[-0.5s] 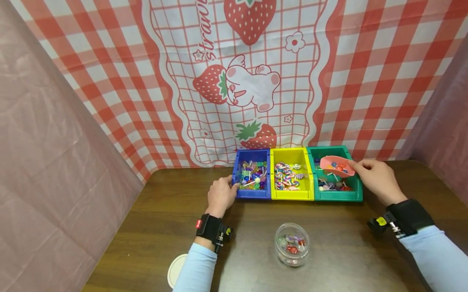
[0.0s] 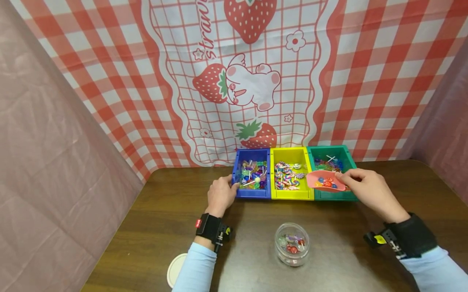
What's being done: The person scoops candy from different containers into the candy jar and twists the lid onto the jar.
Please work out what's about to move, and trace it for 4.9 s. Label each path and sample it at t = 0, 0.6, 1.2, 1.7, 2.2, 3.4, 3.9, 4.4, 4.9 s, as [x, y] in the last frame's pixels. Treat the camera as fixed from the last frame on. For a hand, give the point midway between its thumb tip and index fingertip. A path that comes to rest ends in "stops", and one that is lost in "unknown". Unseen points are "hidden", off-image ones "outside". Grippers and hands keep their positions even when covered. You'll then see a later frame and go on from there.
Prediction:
pink plastic scoop: [327, 181] [311, 207] [309, 222] [309, 225] [309, 227] [309, 176] [305, 177] [302, 178] [298, 179]
scoopful of round translucent lollipops: [327, 182] [312, 208] [309, 223] [308, 227] [305, 229] [294, 244] stops
right hand: [342, 180] [328, 202] [322, 215] [321, 217] [322, 221] [323, 174] [301, 167] [295, 162] [300, 164]

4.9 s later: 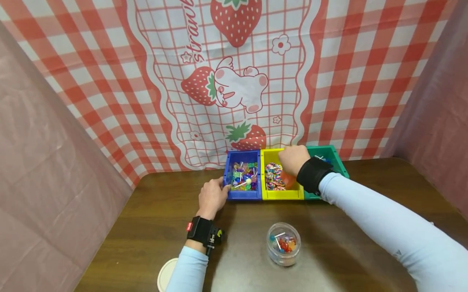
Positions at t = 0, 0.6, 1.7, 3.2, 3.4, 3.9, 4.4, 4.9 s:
pink plastic scoop: [288, 179] [286, 179] [276, 171] [284, 166] [287, 166] [291, 171] [295, 201] [293, 218]
scoopful of rainbow swirl lollipops: hidden hidden [271, 171] [274, 166] [277, 166] [284, 171] [290, 203] [289, 221]
right hand: [289, 164] [294, 166] [288, 168] [299, 164] [302, 163] [306, 167] [307, 191] [301, 207]

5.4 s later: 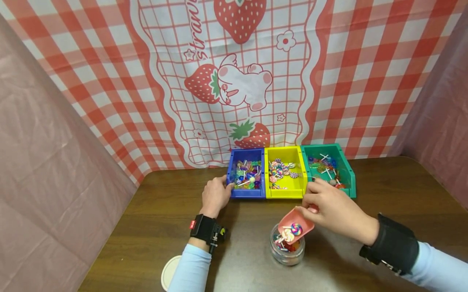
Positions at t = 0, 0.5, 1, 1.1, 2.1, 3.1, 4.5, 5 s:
pink plastic scoop: [296, 224] [296, 225] [294, 188] [297, 177] [288, 169] [280, 166] [284, 175] [284, 176]
scoopful of rainbow swirl lollipops: [290, 232] [284, 244] stops
right hand: [305, 211] [304, 211] [306, 180] [309, 171] [297, 156] [286, 156] [296, 167] [297, 168]

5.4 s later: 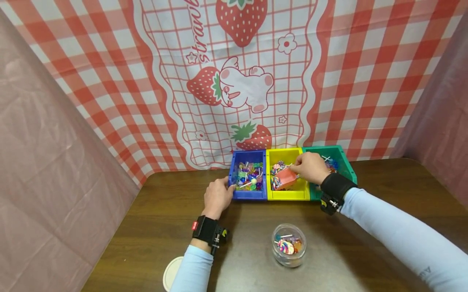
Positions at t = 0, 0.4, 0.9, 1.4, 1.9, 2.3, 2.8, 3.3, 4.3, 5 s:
pink plastic scoop: [286, 178] [283, 181] [288, 175] [292, 172] [303, 183] [302, 209] [300, 226] [299, 229] [301, 216] [255, 175]
scoopful of rainbow swirl lollipops: hidden [277, 184] [280, 178] [283, 172] [306, 183] [305, 208] [297, 228] [293, 234] [288, 246] [288, 246]
right hand: [298, 171] [294, 174] [301, 170] [305, 166] [315, 173] [313, 195] [307, 211] [305, 214] [310, 200] [258, 165]

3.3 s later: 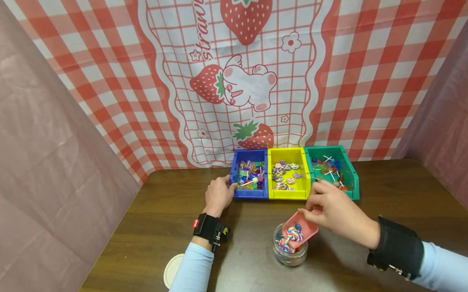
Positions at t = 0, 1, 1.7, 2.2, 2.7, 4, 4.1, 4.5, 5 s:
pink plastic scoop: [301, 228] [303, 215] [257, 174] [256, 180] [256, 186] [250, 180] stops
scoopful of rainbow swirl lollipops: [294, 234] [289, 247] stops
right hand: [307, 213] [312, 199] [261, 164] [249, 167] [257, 168] [255, 170] [255, 171] [261, 180] [263, 179]

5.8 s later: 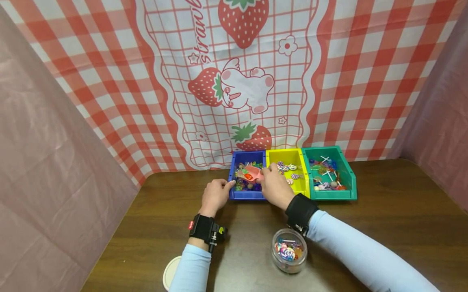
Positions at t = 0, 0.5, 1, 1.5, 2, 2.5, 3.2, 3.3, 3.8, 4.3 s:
pink plastic scoop: [251, 174] [256, 169] [272, 177] [297, 216] [301, 232] [301, 233] [302, 234] [302, 233] [302, 232] [294, 203]
scoopful of green and orange candies: [246, 175] [256, 170] [271, 178] [297, 217] [297, 236] [292, 241] [293, 241] [293, 241] [286, 250] [286, 250]
right hand: [264, 177] [272, 176] [290, 182] [314, 210] [315, 226] [315, 227] [314, 229] [314, 229] [312, 225] [310, 200]

